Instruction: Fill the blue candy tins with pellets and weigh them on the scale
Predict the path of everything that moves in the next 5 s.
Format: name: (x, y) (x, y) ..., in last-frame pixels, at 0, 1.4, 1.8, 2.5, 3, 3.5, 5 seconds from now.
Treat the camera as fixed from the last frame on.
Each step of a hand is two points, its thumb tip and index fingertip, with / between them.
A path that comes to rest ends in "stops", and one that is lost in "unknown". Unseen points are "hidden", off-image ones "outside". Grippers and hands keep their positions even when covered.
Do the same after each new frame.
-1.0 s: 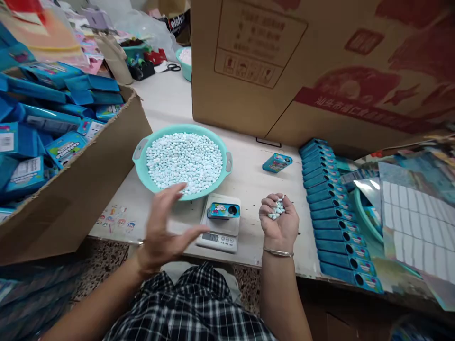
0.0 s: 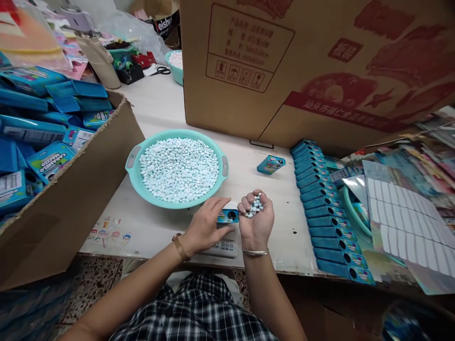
blue candy tin: (227, 217) (224, 217) (224, 217) (224, 216) (224, 215) (268, 173) (268, 173)
handful of pale candy pellets: (255, 205) (301, 212) (305, 223) (276, 211) (251, 206) (286, 204) hidden
left hand: (230, 227)/(232, 201) (180, 216)/(175, 195) (190, 222)/(190, 204) (224, 224)/(228, 202) (228, 223)/(230, 208) (214, 222)/(214, 198) (233, 153)/(233, 115)
right hand: (261, 193)/(259, 195) (300, 204)/(304, 206) (305, 218)/(307, 217) (277, 203)/(276, 204) (257, 193)/(252, 196) (285, 198)/(285, 199) unknown

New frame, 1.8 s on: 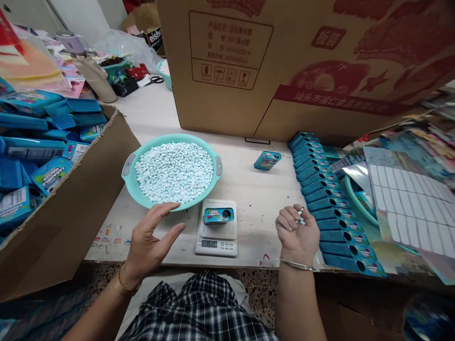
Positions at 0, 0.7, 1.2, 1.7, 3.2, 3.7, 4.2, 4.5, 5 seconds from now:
blue candy tin: (218, 216) (219, 215) (222, 214) (264, 169) stops
blue candy tin: hidden hidden hidden hidden outside outside outside hidden (132, 246)
blue candy tin: hidden hidden hidden hidden hidden outside outside outside (176, 184)
handful of pale candy pellets: (301, 217) (269, 206) (241, 203) (277, 199) hidden hidden hidden hidden hidden
left hand: (181, 223)/(180, 205) (217, 223)/(220, 201) (222, 222)/(223, 206) (205, 221)/(203, 198) (218, 152)/(214, 115) outside unknown
right hand: (300, 211)/(303, 210) (270, 198)/(268, 200) (246, 189)/(242, 193) (276, 192)/(276, 193) unknown

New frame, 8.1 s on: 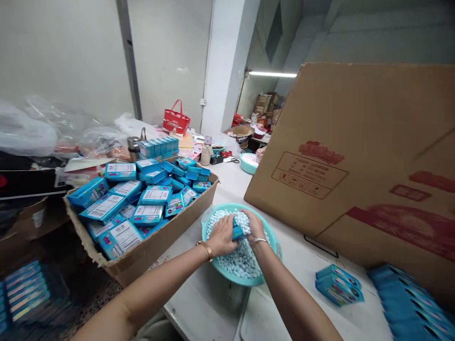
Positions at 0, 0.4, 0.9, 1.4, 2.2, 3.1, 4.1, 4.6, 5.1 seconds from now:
blue candy tin: (237, 234) (236, 227) (237, 224) (236, 220) (237, 244) (239, 221) (240, 221) (241, 222) (236, 232)
blue candy tin: (238, 228) (240, 220) (241, 218) (240, 214) (239, 236) (243, 216) (243, 214) (242, 214) (239, 221)
left hand: (237, 242)/(236, 216) (239, 235)/(239, 211) (237, 230)/(242, 207) (235, 230)/(242, 210) (232, 248)/(240, 235) (241, 229)/(240, 209) (244, 229)/(244, 210) (244, 235)/(244, 212) (243, 244)/(237, 215)

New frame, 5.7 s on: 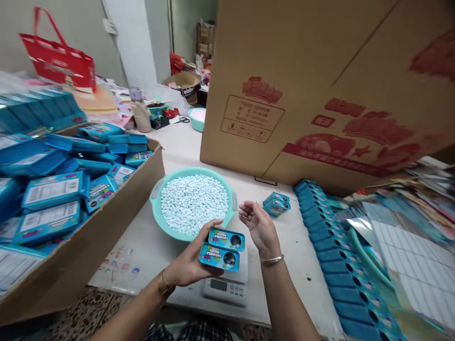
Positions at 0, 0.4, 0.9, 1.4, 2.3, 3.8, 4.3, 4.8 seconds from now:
blue candy tin: (220, 258) (233, 267) (162, 260) (165, 257) stops
blue candy tin: (227, 240) (239, 249) (235, 250) (235, 250) (239, 249) (238, 250) (256, 231) (276, 213)
handful of pale candy pellets: hidden hidden hidden (200, 198) hidden (301, 282) (307, 280) (318, 292)
left hand: (224, 278)/(220, 223) (236, 278)/(239, 258) (167, 267)/(164, 251) (156, 270)/(139, 244) (245, 259)/(247, 232) (245, 260)/(252, 228) (263, 237)/(268, 230) (293, 213)/(288, 187)
right hand: (254, 204)/(247, 205) (273, 220)/(266, 219) (185, 226)/(187, 212) (198, 185)/(198, 196) (252, 242)/(248, 246) (298, 265)/(300, 262) (301, 263)/(302, 259) (313, 278)/(315, 273)

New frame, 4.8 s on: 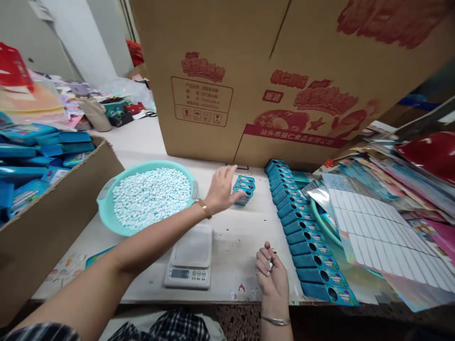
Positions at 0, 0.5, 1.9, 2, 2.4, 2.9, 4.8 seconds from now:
blue candy tin: (100, 257) (108, 260) (176, 236) (176, 236) (193, 236) (232, 206) (232, 206)
handful of pale candy pellets: (271, 263) (212, 223) (217, 222) (214, 221) (197, 227) hidden hidden
left hand: (244, 193)/(237, 168) (116, 267)/(109, 251) (149, 259)/(137, 228) (164, 258)/(156, 226) (191, 241)/(193, 223) (172, 242)/(166, 213) outside
right hand: (267, 251)/(270, 246) (208, 210)/(209, 211) (215, 206)/(216, 205) (212, 205)/(213, 204) (203, 204)/(202, 204) (229, 207)/(230, 206) (165, 206)/(171, 209)

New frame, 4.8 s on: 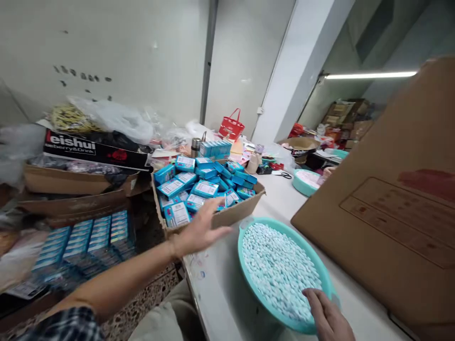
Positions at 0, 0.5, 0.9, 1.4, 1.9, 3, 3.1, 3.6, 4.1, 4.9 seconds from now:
blue candy tin: (197, 202) (197, 202) (197, 192) (179, 179) (228, 236) (261, 250) (263, 253) (267, 211) (279, 250) (291, 239)
blue candy tin: hidden (217, 181) (221, 172) (220, 176) (283, 248) (255, 283) (255, 273) (260, 223) (272, 256) (285, 245)
left hand: (230, 227)/(228, 199) (206, 197)/(216, 184) (197, 197)/(210, 188) (183, 177)/(185, 173) (226, 227)/(239, 232) (245, 277)/(255, 217) (246, 272)/(259, 221) (265, 231)/(257, 200) (264, 262)/(282, 246) (292, 255)/(288, 227)
right hand: (307, 295)/(303, 299) (228, 188)/(230, 175) (216, 187)/(216, 170) (218, 184)/(222, 179) (287, 245)/(279, 237) (264, 249)/(252, 249) (265, 244)/(250, 246) (254, 233)/(256, 230) (305, 263)/(309, 257) (300, 224)/(302, 228)

